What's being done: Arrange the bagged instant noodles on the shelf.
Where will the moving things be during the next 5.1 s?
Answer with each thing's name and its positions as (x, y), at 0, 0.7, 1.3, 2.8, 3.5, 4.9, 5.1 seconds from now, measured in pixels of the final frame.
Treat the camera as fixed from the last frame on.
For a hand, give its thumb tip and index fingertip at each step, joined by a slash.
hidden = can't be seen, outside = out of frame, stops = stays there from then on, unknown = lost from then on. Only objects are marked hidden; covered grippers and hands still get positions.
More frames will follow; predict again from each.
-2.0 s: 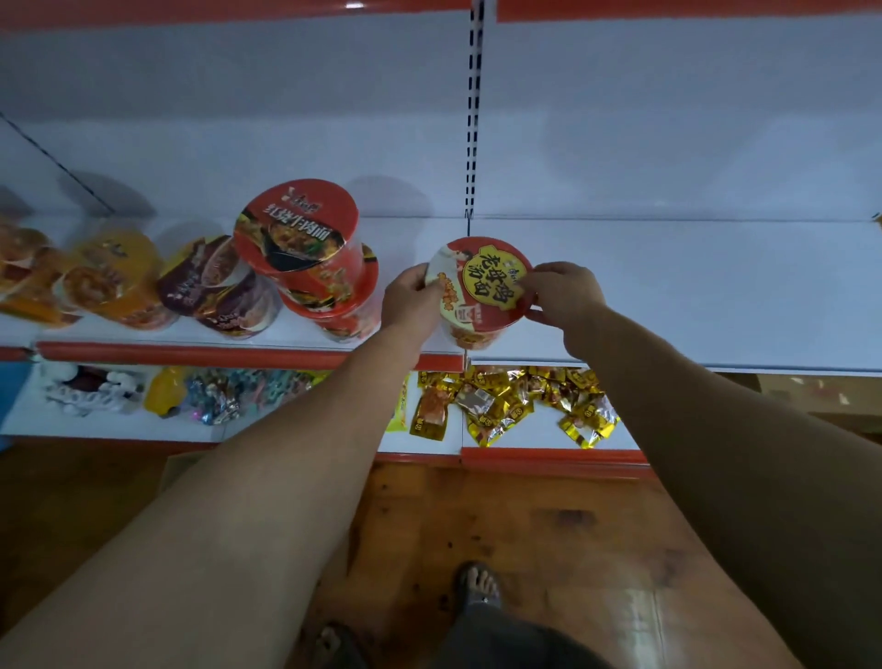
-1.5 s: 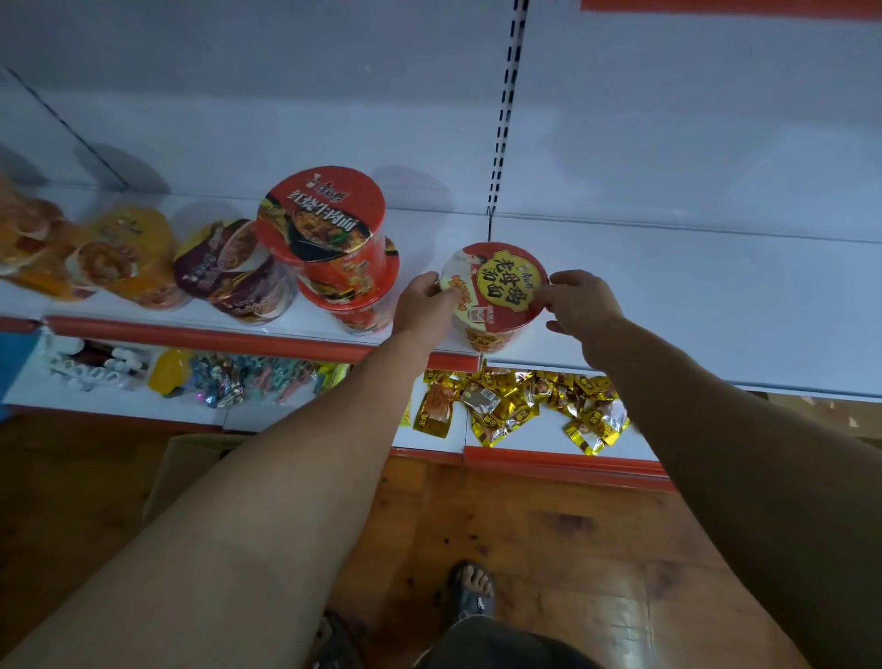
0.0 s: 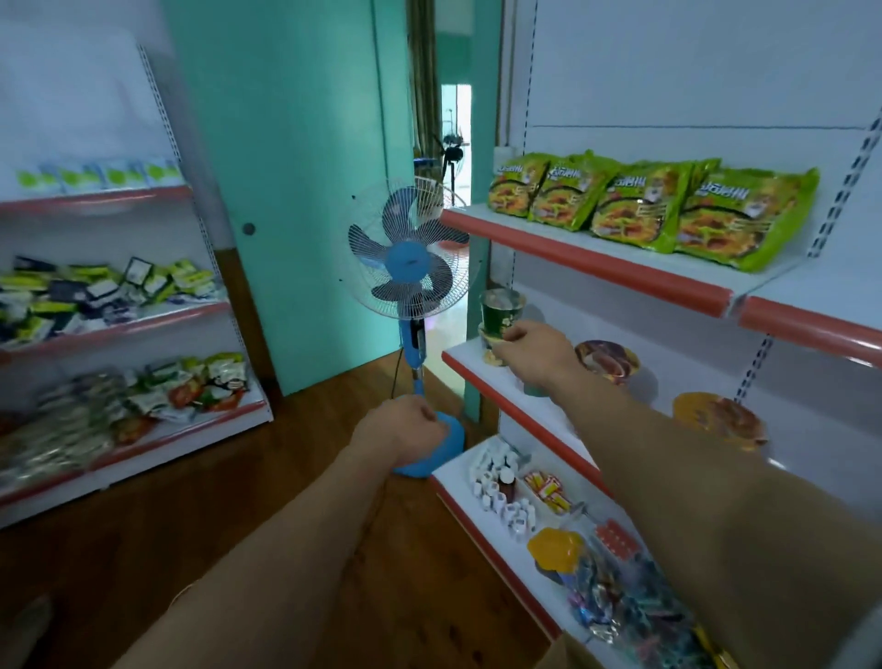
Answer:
left hand: (446, 420)/(439, 421) (455, 223)/(450, 235) (488, 173)/(492, 169) (503, 146)/(517, 162) (506, 150)/(526, 167) (506, 146)/(519, 165) (494, 200)/(512, 175)
right hand: (497, 344)/(497, 338) (474, 195)/(479, 193) (502, 163)/(514, 161) (501, 169)/(541, 159) (507, 159)/(544, 163) (530, 140)/(553, 160) (519, 138)/(548, 161)

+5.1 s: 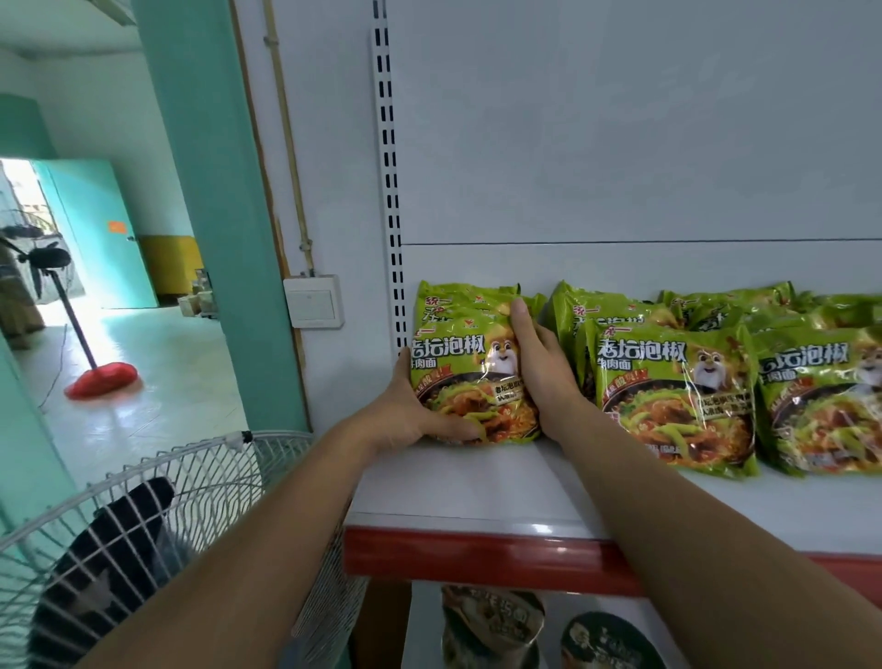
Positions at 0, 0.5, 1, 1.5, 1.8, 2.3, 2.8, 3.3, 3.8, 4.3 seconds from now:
green instant noodle bag: (673, 399) (673, 399) (673, 399) (673, 399) (673, 399) (673, 399) (673, 399) (673, 399) (655, 395) (660, 406)
left hand: (478, 440)/(431, 352) (490, 421)/(440, 339) (405, 308)/(459, 329) (399, 299)/(456, 322) (403, 302)/(456, 322) (410, 298)/(452, 308) (393, 279)/(413, 297) (497, 330)/(506, 334) (661, 402)/(570, 372) (680, 423)/(600, 374)
right hand: (513, 293)/(519, 316) (471, 353)/(535, 328) (492, 319)/(535, 309) (540, 283)/(526, 300) (537, 287)/(518, 299) (503, 284)/(506, 287) (511, 278)/(545, 275) (572, 291)/(576, 269) (714, 396)/(719, 373) (696, 344)/(732, 315)

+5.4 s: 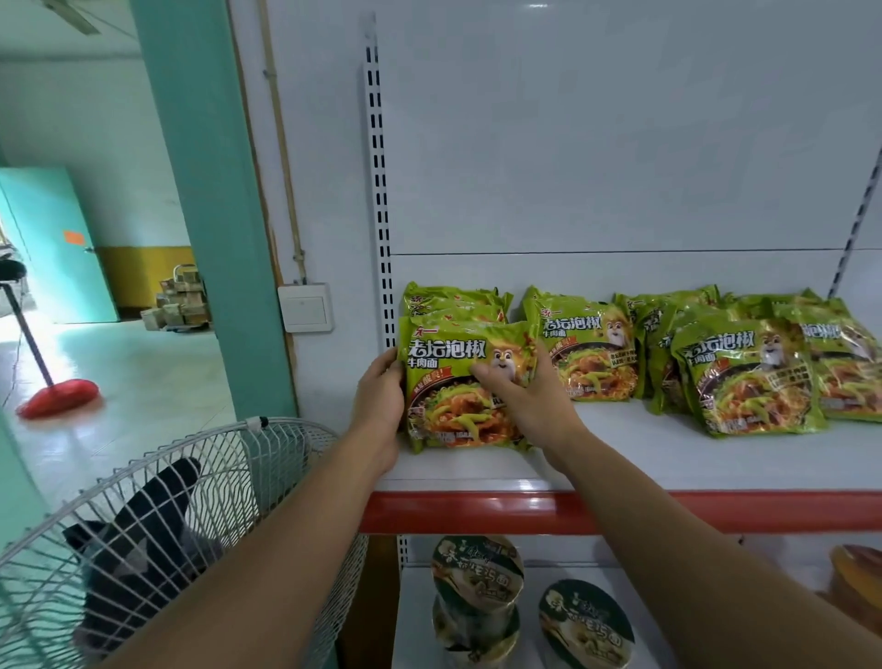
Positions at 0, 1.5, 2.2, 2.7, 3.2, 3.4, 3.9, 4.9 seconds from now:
green instant noodle bag: (582, 346) (582, 346) (596, 337) (597, 334) (601, 329) (592, 328) (586, 326) (681, 319)
left hand: (400, 352)/(421, 352) (373, 296)/(389, 307) (620, 361)/(561, 327) (604, 335)/(516, 320) (582, 342)/(534, 295) (587, 378)/(572, 315) (553, 371)/(559, 307) (764, 391)/(679, 354)
right hand: (475, 360)/(534, 328) (529, 301)/(528, 314) (613, 322)/(607, 301) (602, 331)/(592, 314) (595, 326)/(599, 293) (586, 315)/(599, 285) (578, 317)/(582, 290) (769, 365)/(797, 330)

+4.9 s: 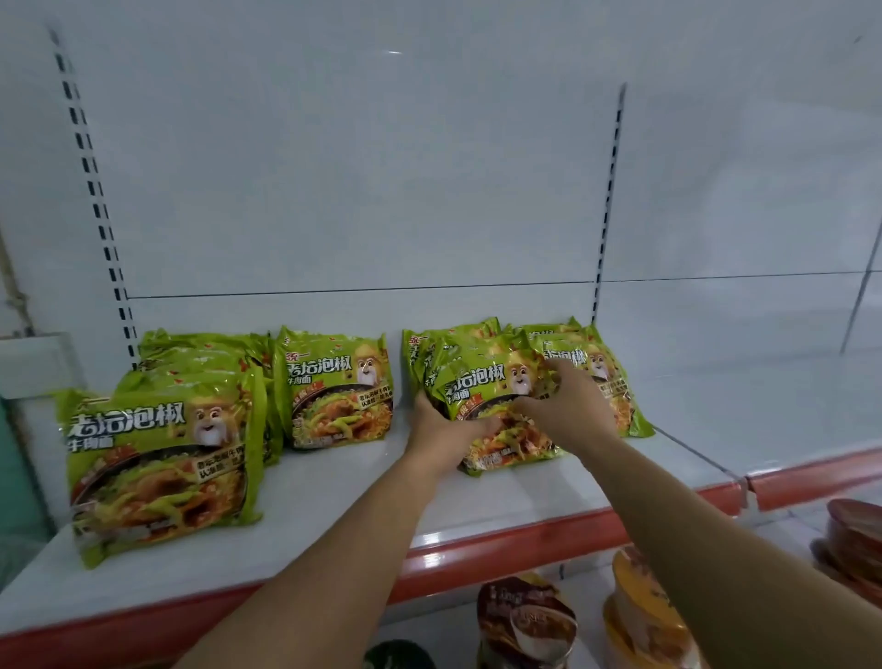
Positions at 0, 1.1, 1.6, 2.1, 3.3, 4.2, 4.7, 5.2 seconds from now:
green instant noodle bag: (496, 403) (396, 431) (367, 408) (345, 416) (329, 414) stops
green instant noodle bag: (444, 341) (444, 341) (444, 341) (444, 341) (461, 376) (458, 371) (480, 342) (395, 396)
left hand: (508, 424)/(450, 391) (400, 403)/(334, 374) (388, 434)/(349, 352) (380, 446)/(362, 360) (499, 427)/(477, 393) (495, 376)/(436, 366) (520, 354)/(461, 326) (420, 416)/(369, 388)
right hand: (514, 398)/(541, 361) (406, 410)/(442, 366) (350, 398)/(388, 362) (362, 402)/(372, 375) (483, 353)/(489, 332) (496, 355)/(491, 336) (523, 335)/(522, 317) (414, 421)/(451, 355)

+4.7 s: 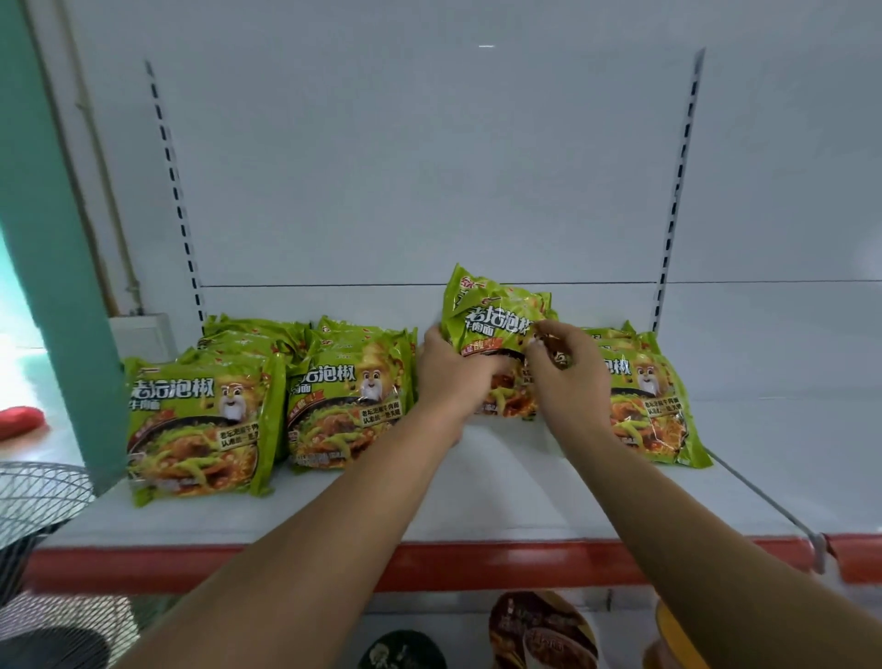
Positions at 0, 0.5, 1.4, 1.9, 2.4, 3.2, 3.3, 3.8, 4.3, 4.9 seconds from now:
green instant noodle bag: (201, 428) (201, 428) (201, 428) (218, 435) (238, 426) (211, 431) stops
green instant noodle bag: (496, 342) (397, 390) (349, 425) stops
green instant noodle bag: (645, 400) (645, 400) (645, 400) (645, 400) (645, 400) (645, 400) (645, 400) (645, 400) (624, 398) (555, 362)
left hand: (524, 357)/(473, 324) (396, 413)/(365, 381) (300, 470)/(242, 364) (154, 492)/(91, 393) (176, 489)/(100, 395) (202, 444)/(219, 427) (304, 451)/(307, 458) (599, 460)/(587, 455) (624, 407)/(573, 387) (532, 383)/(481, 333)
right hand: (534, 337)/(538, 317) (390, 417)/(453, 353) (328, 422)/(377, 397) (182, 457)/(252, 395) (205, 455)/(254, 418) (317, 385)/(335, 375) (374, 380)/(393, 366) (640, 407)/(642, 392) (669, 399)/(679, 398) (606, 354)/(635, 330)

